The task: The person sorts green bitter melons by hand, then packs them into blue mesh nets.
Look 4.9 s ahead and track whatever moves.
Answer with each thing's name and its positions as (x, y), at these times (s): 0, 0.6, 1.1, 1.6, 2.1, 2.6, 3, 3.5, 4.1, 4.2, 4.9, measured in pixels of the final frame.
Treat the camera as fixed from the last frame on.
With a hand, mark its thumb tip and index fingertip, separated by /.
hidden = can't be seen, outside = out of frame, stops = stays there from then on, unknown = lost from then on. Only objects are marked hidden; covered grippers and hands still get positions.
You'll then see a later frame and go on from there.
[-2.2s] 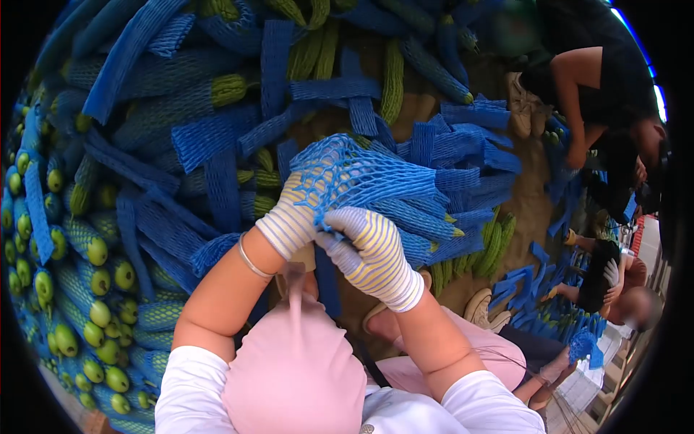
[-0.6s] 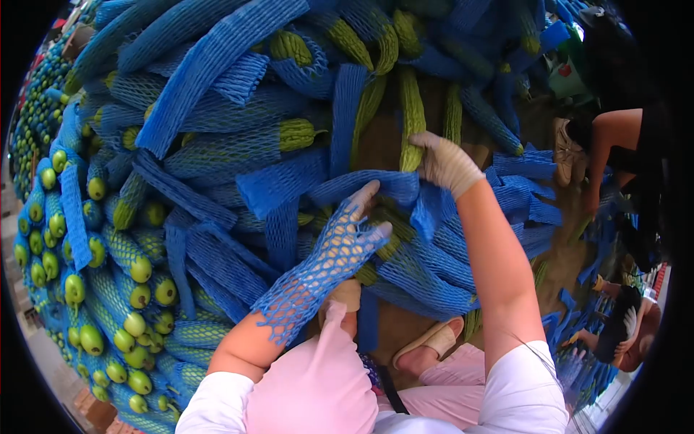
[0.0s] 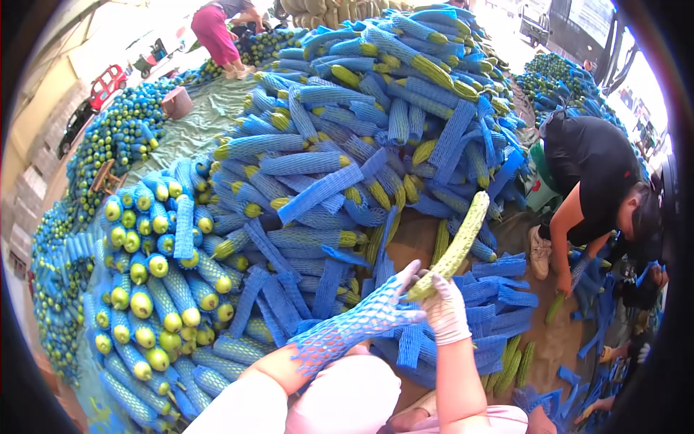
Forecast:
green bitter melon: (455, 250) (417, 297) (414, 306) (476, 302) (428, 315) (420, 314) (423, 311) (445, 283) stops
blue mesh net: (352, 323) (350, 337) (409, 303) (475, 322) (437, 325) (428, 322) (430, 318) (456, 288) stops
blue mesh net: hidden hidden hidden hidden (346, 289) (328, 273) (363, 295) (394, 302) (407, 300) (405, 301) (399, 285)
left hand: (421, 318)/(417, 265) (410, 307)/(414, 290) (394, 355)/(405, 328) (381, 341)/(403, 322) (345, 289)/(347, 285) (325, 269)/(322, 261) (356, 290)/(357, 286) (376, 292)/(382, 287) (398, 312)/(400, 311) (399, 313)/(402, 312) (405, 316)/(414, 302)
right hand: (436, 276)/(432, 268) (405, 318)/(401, 322) (474, 280)/(465, 282) (470, 318)/(479, 302) (431, 336)/(442, 311) (428, 331)/(434, 313) (429, 327)/(436, 304) (414, 317)/(411, 309) (395, 320)/(414, 298) (402, 311)/(408, 300) (405, 299)/(408, 291)

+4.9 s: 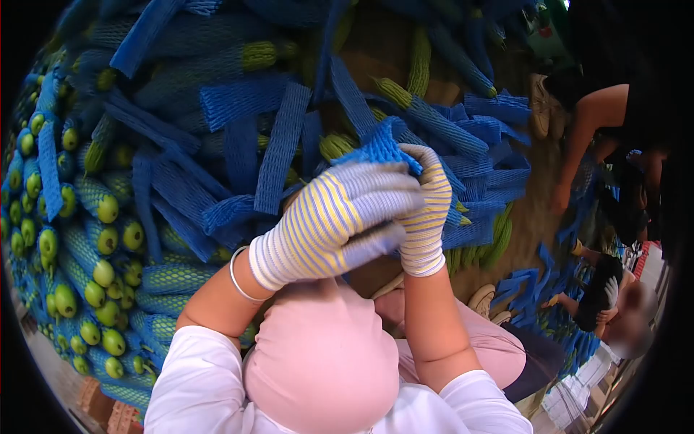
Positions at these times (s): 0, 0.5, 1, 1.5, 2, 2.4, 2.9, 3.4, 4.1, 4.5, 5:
green bitter melon: (434, 119) (434, 119) (434, 119) (422, 116) (420, 141) (420, 141) (420, 141) hidden hidden hidden hidden
blue mesh net: (447, 128) (447, 128) (447, 128) (431, 123) (426, 149) (426, 149) (426, 149) hidden hidden hidden hidden
green bitter melon: (419, 62) (419, 62) (419, 62) (419, 62) (419, 62) (419, 62) (433, 68) (458, 159) (514, 216) (512, 169) (445, 152)
blue mesh net: (380, 150) (360, 166) (340, 157) (343, 160) (272, 145) (318, 144) (339, 157) (349, 240) (497, 226) (496, 199) (454, 164)
left hand: (402, 234)/(420, 201) (324, 181)/(334, 156) (371, 160)/(381, 127) (387, 156)/(399, 144) (304, 120)/(308, 107) (362, 127)/(371, 101) (381, 160)/(385, 105) (417, 242)/(422, 151) (413, 344)/(435, 307) (449, 163)/(457, 147) (318, 142)/(319, 126)
right hand: (387, 169)/(393, 152) (348, 207)/(352, 194) (318, 242)/(314, 230) (428, 134)/(436, 108) (394, 204)/(399, 162) (417, 127)/(425, 112) (435, 71)/(425, 75) (409, 200)/(389, 197) (508, 206)/(470, 163) (529, 248)/(495, 166) (453, 200)/(465, 152)

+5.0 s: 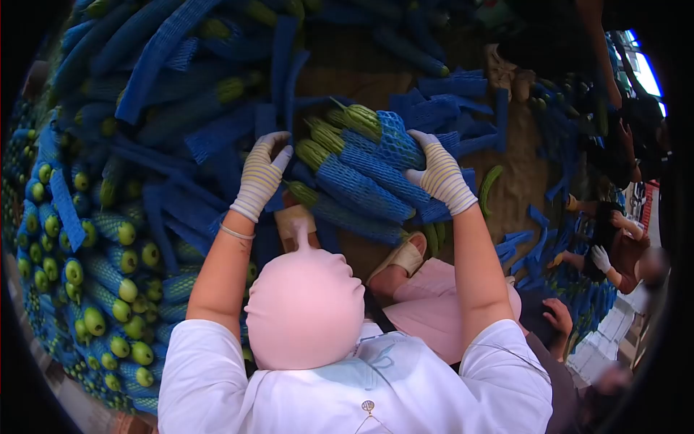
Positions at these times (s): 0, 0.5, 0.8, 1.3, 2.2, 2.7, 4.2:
green bitter melon: (390, 136) (365, 143) (356, 157) (352, 177) (340, 192) (320, 216) (343, 210)
blue mesh net: (403, 143) (377, 162) (365, 176) (359, 187) (353, 202) (337, 223) (349, 213)
left hand: (288, 149)/(287, 136) (355, 150)/(348, 138) (326, 160)/(319, 153) (302, 135)/(310, 134) (309, 217)/(305, 194) (299, 216)/(292, 188) (261, 168)/(271, 183)
right hand: (408, 173)/(412, 131) (371, 145)/(358, 131) (376, 151)/(355, 143) (377, 173)/(353, 162) (356, 205)/(347, 178) (336, 245)/(325, 208) (330, 168)/(327, 148)

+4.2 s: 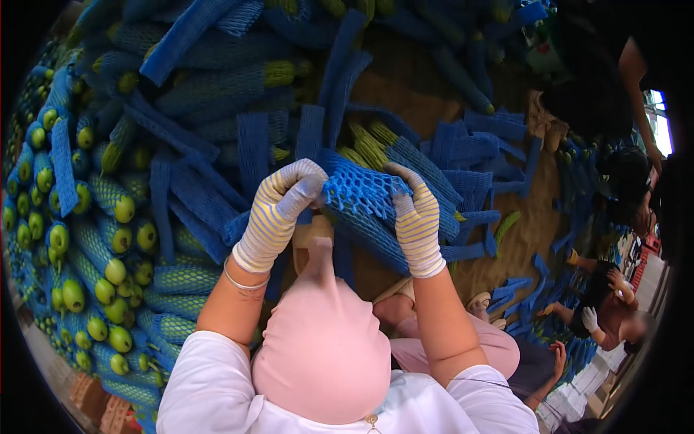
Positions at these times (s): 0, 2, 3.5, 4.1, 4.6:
blue mesh net: (363, 190) (325, 171) (326, 176) (340, 232) (327, 243)
green bitter melon: hidden hidden (402, 85) (446, 184) (431, 174)
green bitter melon: hidden hidden (379, 107) (420, 174) (422, 177)
left hand: (315, 179)/(320, 197) (353, 116)/(364, 108) (390, 110)/(373, 114) (416, 216)/(400, 181) (421, 210)/(414, 167)
right hand: (383, 192)/(382, 168) (342, 85)/(340, 74) (403, 100)/(389, 103) (442, 195)/(433, 202) (436, 195)/(416, 182)

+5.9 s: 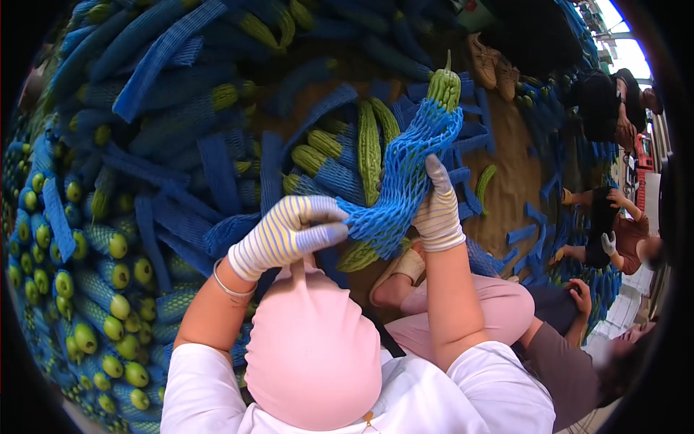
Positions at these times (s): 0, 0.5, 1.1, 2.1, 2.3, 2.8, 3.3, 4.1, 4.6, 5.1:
blue mesh net: (407, 179) (368, 221) (357, 203) stops
green bitter melon: (410, 168) (353, 204) (348, 197) stops
green bitter melon: (369, 152) (369, 152) (369, 152) (369, 152) (369, 152) (369, 152) (369, 152) (364, 130) (338, 123) (329, 119)
blue mesh net: hidden hidden hidden (299, 164) (283, 175) (332, 140) (339, 160) (308, 199) (304, 182) (337, 119)
left hand: (342, 233)/(351, 226) (276, 148)/(277, 143) (299, 176)/(293, 153) (324, 197)/(321, 168) (309, 192)/(310, 173) (324, 191)/(330, 167) (323, 172)/(333, 157) (361, 178)/(340, 122) (343, 144)/(337, 117) (315, 125)/(321, 113)
right hand: (432, 155)/(403, 148) (358, 230)/(366, 187) (377, 178)/(384, 163) (307, 222)/(332, 150) (307, 200)/(318, 158) (337, 160)/(341, 145) (327, 180)/(324, 173) (361, 147)/(385, 118) (352, 132)/(342, 136) (355, 87)/(356, 90)

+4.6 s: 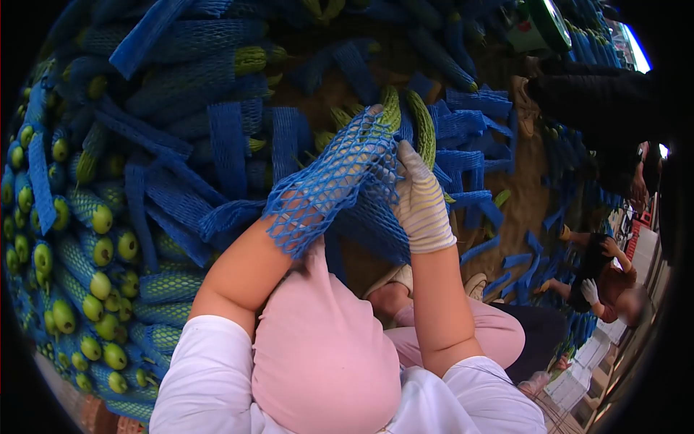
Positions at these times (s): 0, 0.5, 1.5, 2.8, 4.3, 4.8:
green bitter melon: (387, 125) (371, 118) (405, 193) stops
blue mesh net: (331, 182) (378, 113) (416, 205) stops
blue mesh net: hidden hidden hidden (403, 115) (387, 146) (360, 148)
left hand: (384, 147)/(380, 114) (362, 122)/(366, 106) (380, 206)/(386, 179) (415, 189)/(416, 170) (351, 150)/(364, 133) (367, 188)/(373, 157)
right hand: (403, 140)/(387, 140) (400, 82)/(398, 85) (443, 166)/(445, 149) (440, 155)/(417, 157) (361, 197)/(362, 189) (333, 222)/(331, 210)

